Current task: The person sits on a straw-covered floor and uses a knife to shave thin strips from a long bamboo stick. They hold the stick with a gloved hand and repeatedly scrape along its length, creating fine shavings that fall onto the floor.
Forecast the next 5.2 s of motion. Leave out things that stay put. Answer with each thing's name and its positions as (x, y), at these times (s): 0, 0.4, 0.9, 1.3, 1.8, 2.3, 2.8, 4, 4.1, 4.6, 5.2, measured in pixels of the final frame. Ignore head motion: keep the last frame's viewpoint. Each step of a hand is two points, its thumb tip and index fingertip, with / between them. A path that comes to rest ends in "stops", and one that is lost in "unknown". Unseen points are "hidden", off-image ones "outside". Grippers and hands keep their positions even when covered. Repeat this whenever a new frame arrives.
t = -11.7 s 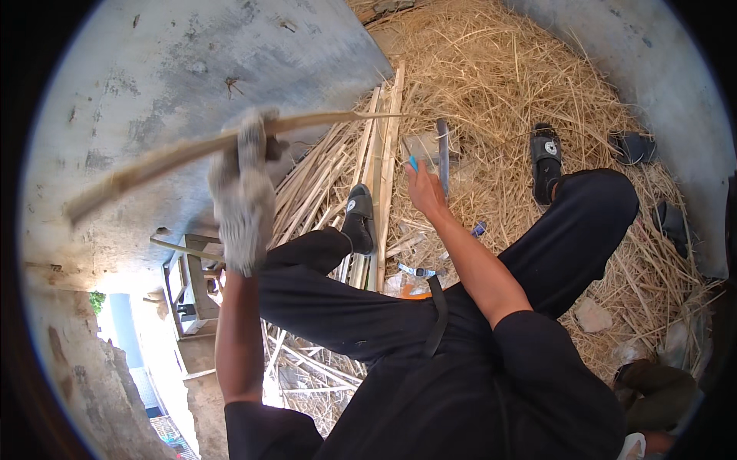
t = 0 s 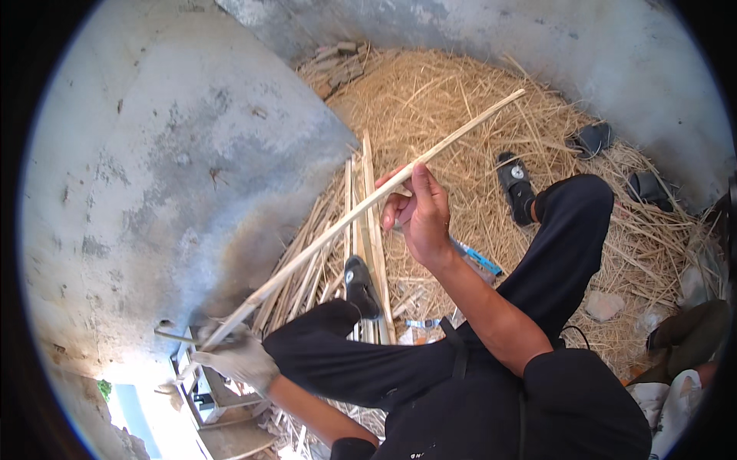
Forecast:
long bamboo stick: (343, 223) (363, 246) (321, 272) (330, 247) (323, 242) (320, 246) (321, 244) (336, 247) (335, 251) (331, 252) (353, 245)
light blue and black handled knife: (474, 256) (478, 255) (480, 255) (481, 255) (448, 244) (348, 210) (355, 257) (365, 246) (360, 240) (449, 134) (374, 201)
left hand: (193, 353)/(214, 329) (372, 369)/(351, 344) (329, 319)/(360, 319) (351, 311)/(368, 308) (360, 318)/(362, 312) (349, 328)/(365, 329) (349, 331)/(368, 336) (357, 329)/(375, 338) (357, 326)/(373, 334) (363, 337)/(378, 350) (374, 338)/(388, 347)
right hand: (426, 164)/(393, 179) (390, 163)/(361, 200) (470, 239)/(477, 235) (480, 260)/(484, 253) (465, 239)/(474, 236) (340, 219)/(354, 214) (336, 276)/(358, 254) (342, 261)/(368, 245) (346, 248)/(374, 233) (446, 131)/(454, 154) (361, 218)/(386, 211)

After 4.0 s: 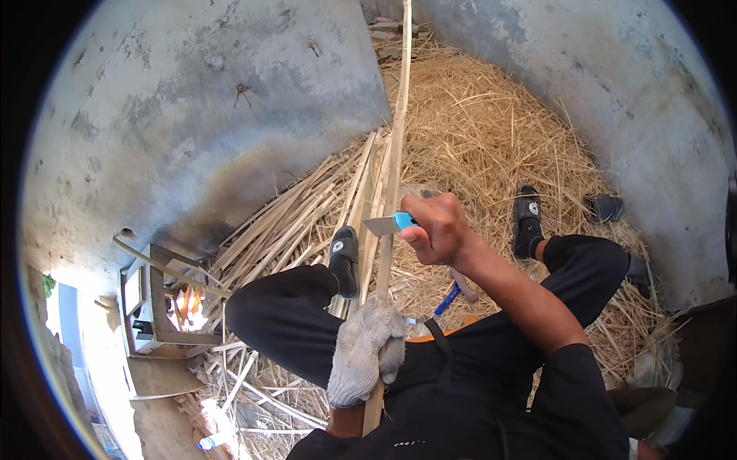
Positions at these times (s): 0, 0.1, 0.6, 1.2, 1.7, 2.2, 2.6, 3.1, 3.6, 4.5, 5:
long bamboo stick: (389, 213) (384, 216) (374, 215) (402, 217) (399, 231) (376, 214) (401, 221) (372, 224) (392, 232) (406, 229) (379, 215)
light blue and black handled knife: (407, 222) (402, 214) (501, 150) (431, 181) (439, 146) (501, 141) (457, 166) (415, 231) (416, 230) (442, 180) (521, 131)
left hand: (384, 309)/(394, 323) (381, 305)/(392, 319) (381, 319)/(389, 336) (393, 323)/(402, 336) (386, 335)/(393, 348) (374, 326)/(383, 339) (389, 344)/(402, 358) (373, 320)/(390, 331) (394, 327)/(406, 341) (393, 332)/(403, 351) (365, 322)/(378, 344)
right hand: (389, 229)/(413, 222) (394, 217)/(419, 213) (500, 146)/(497, 170) (421, 192)/(438, 196) (457, 134)/(463, 153) (503, 141)/(496, 156) (455, 173)/(464, 186) (412, 237)/(426, 235) (417, 220)/(433, 223) (426, 193)/(449, 200) (521, 135)/(512, 159)

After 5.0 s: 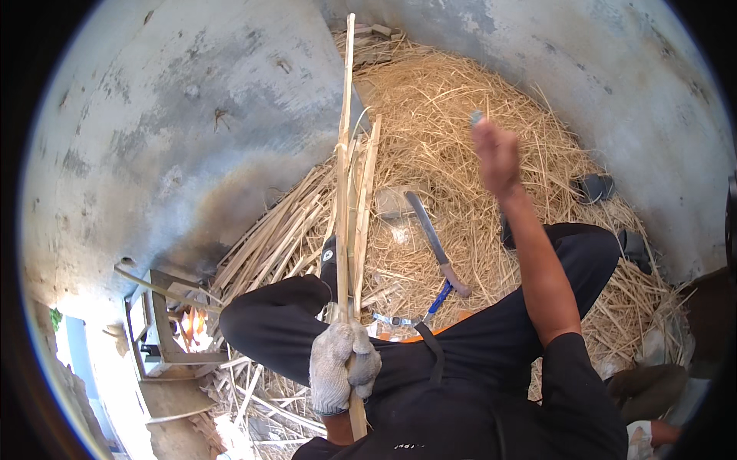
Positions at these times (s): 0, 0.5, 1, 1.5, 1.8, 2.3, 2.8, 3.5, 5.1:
long bamboo stick: (342, 224) (359, 221) (357, 229) (309, 277) (432, 203) (381, 200) (407, 215) (431, 223) (408, 223)
light blue and black handled knife: (478, 122) (389, 178) (395, 92) (596, 83) (468, 137) (467, 181) (453, 147) (485, 104) (473, 75)
left hand: (338, 327)/(355, 346) (361, 348)/(378, 363) (363, 340)/(375, 358) (321, 390)/(323, 395) (385, 362)/(390, 376) (376, 361)/(382, 372) (393, 350)/(398, 369) (398, 355)/(402, 377) (375, 342)/(385, 372)
right hand: (476, 126)/(474, 152) (385, 170)/(412, 170) (381, 110)/(410, 116) (589, 72)/(585, 92) (461, 142)/(478, 150) (454, 200)/(474, 189) (426, 176)/(456, 170) (463, 106)/(482, 118) (466, 74)/(486, 79)

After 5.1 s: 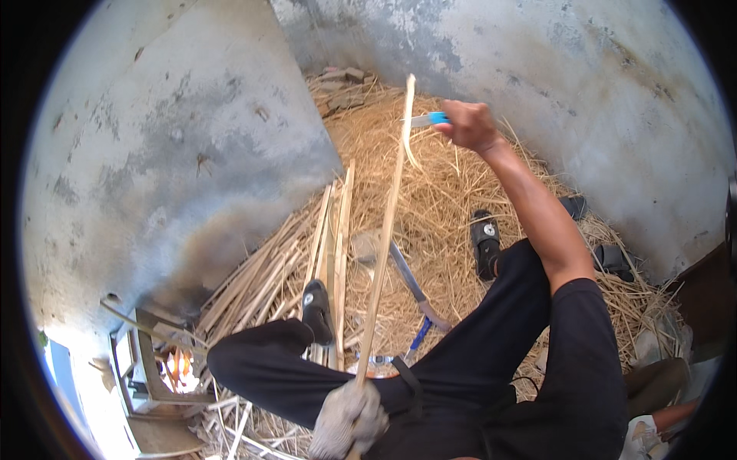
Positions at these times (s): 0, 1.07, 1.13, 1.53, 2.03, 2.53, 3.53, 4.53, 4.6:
long bamboo stick: (380, 267) (419, 224) (413, 225) (411, 257) (368, 280) (389, 258) (414, 258) (376, 242) (371, 247)
light blue and black handled knife: (439, 118) (457, 103) (451, 103) (456, 110) (392, 126) (455, 105) (458, 115) (408, 156) (406, 164)
left hand: (356, 377)/(368, 404) (388, 381)/(388, 404) (389, 384)/(388, 407) (385, 396)/(390, 414) (365, 371)/(370, 377) (375, 346)/(377, 367) (398, 350)/(393, 354) (370, 338)/(374, 356) (365, 348)/(369, 369)
right hand: (432, 119)/(452, 122) (446, 111)/(463, 120) (444, 110)/(462, 117) (445, 115)/(464, 118) (382, 137)/(408, 142) (468, 85)/(448, 122) (435, 107)/(436, 120) (381, 156)/(373, 178) (380, 158)/(375, 180)

